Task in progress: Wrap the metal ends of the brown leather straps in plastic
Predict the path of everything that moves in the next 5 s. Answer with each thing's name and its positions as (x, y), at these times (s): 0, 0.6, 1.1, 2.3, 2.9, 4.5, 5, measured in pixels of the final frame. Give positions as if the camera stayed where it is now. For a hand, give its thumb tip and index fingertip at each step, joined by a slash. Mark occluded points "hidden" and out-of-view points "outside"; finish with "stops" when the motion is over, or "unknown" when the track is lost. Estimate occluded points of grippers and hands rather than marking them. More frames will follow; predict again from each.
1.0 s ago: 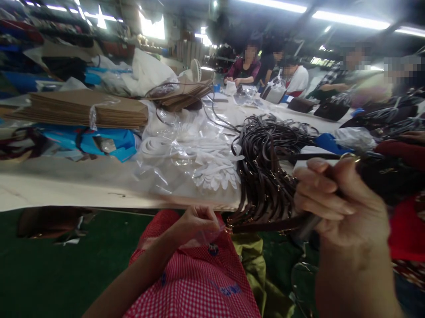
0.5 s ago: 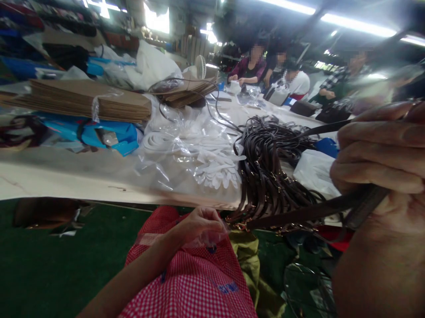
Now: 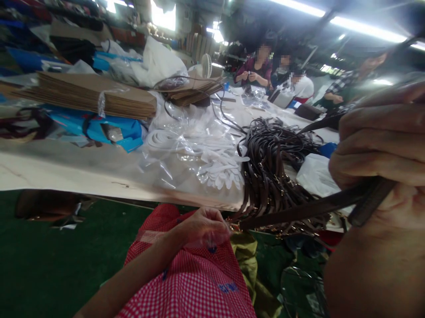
brown leather strap: (328, 207) (320, 202) (314, 199) (338, 202) (336, 200) hidden hidden

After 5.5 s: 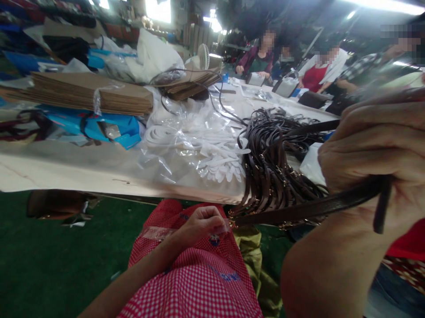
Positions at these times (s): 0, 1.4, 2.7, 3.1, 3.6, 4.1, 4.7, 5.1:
brown leather strap: (332, 204) (312, 198) (300, 176) (301, 166) (269, 173) (182, 202) (200, 179) (203, 170)
clear plastic sleeve: (219, 228) (215, 223) (228, 205) (237, 195) (210, 231) (139, 249) (174, 223) (177, 217)
left hand: (227, 220)/(219, 226) (219, 212)/(216, 221) (244, 199)/(237, 201) (267, 180)/(255, 181) (244, 208)/(235, 203) (147, 251)/(142, 257) (188, 225)/(184, 222) (188, 209)/(190, 214)
right hand: (411, 128)/(377, 87) (385, 118)/(323, 93) (286, 164)/(272, 173) (287, 152)/(270, 160) (248, 161)/(236, 161) (184, 191)/(187, 189) (198, 169)/(199, 169) (194, 165)/(199, 166)

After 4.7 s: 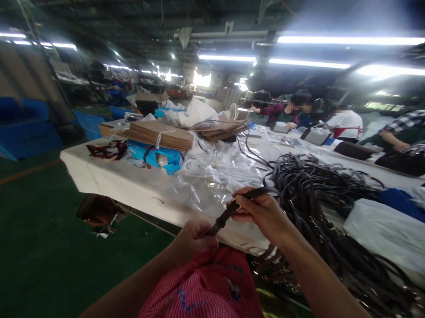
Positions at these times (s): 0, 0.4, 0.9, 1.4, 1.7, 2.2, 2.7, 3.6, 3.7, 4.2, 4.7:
brown leather strap: (234, 206) (236, 199) (246, 213) (247, 209) (246, 211) (246, 206) (248, 218) (248, 216) (249, 221) (244, 209) (249, 207)
clear plastic sleeve: (207, 240) (211, 235) (210, 250) (210, 246) (213, 243) (219, 242) (220, 239) (221, 242) (222, 243) (217, 243) (216, 229)
left hand: (219, 246)/(215, 243) (221, 229)/(221, 237) (221, 220)/(227, 231) (224, 225)/(215, 227) (226, 224)/(217, 228) (226, 226)/(223, 236) (233, 232)/(232, 236) (230, 234)/(229, 242) (232, 237)/(232, 244) (229, 224)/(224, 217) (226, 227)/(230, 214)
right hand: (235, 196)/(233, 197) (230, 194)/(232, 196) (229, 210)/(223, 212) (230, 210)/(228, 213) (228, 215)/(225, 220) (231, 210)/(229, 208) (230, 216)/(232, 222) (229, 219)/(233, 224) (227, 225)/(231, 231) (223, 220)/(226, 225) (230, 211)/(233, 215)

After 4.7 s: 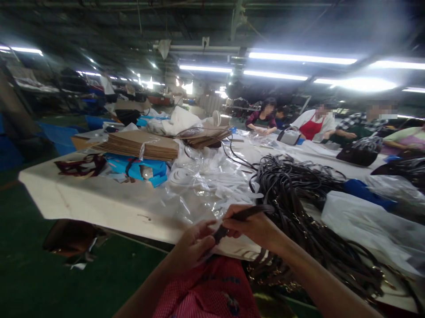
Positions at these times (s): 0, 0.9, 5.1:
brown leather strap: (239, 216) (238, 196) (195, 183)
clear plastic sleeve: (209, 245) (201, 257) (145, 215)
left hand: (219, 242)/(221, 225) (220, 221)/(217, 221) (161, 198)/(156, 202)
right hand: (221, 224)/(224, 227) (248, 157)/(244, 177) (266, 111)/(260, 118)

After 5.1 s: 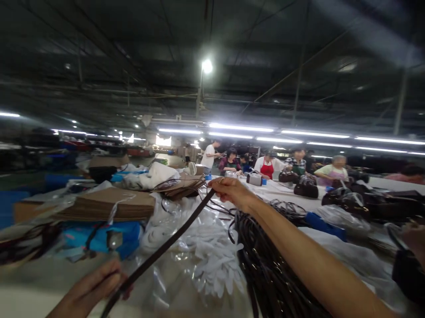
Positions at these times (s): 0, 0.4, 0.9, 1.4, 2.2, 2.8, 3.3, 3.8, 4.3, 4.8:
brown leather strap: (169, 242) (149, 213) (173, 210) (184, 210) (201, 224) (217, 251) (205, 313) outside (211, 290) outside
clear plastic sleeve: (118, 290) (135, 250) (167, 224) (183, 214) (201, 225) (216, 253) (205, 313) outside (211, 290) outside
left hand: (137, 264)/(131, 271) (168, 189)/(166, 196) (190, 160)/(188, 166) (205, 135)/(201, 142) (216, 218)/(215, 225) (220, 260)/(223, 261) unknown
right hand: (213, 182)/(213, 183) (202, 144)/(205, 146) (199, 134)/(208, 133) (201, 135)/(208, 138) (245, 195)/(238, 202) (242, 237)/(237, 236) (226, 291)/(215, 292) (222, 309)/outside (227, 252)/(224, 260) outside

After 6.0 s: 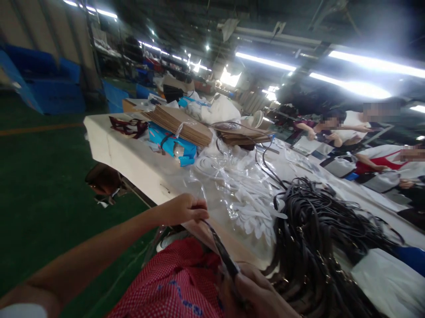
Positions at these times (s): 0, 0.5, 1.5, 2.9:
brown leather strap: (226, 259) (299, 218) (256, 248) (238, 266)
clear plastic sleeve: (224, 256) (296, 219) (256, 245) (238, 263)
left hand: (211, 217)/(205, 222) (242, 264)/(237, 280) (244, 260)/(249, 242) (217, 238)/(244, 231)
right hand: (230, 272)/(230, 307) (370, 242)/(333, 253) (276, 231)/(279, 265) (245, 257)/(243, 287)

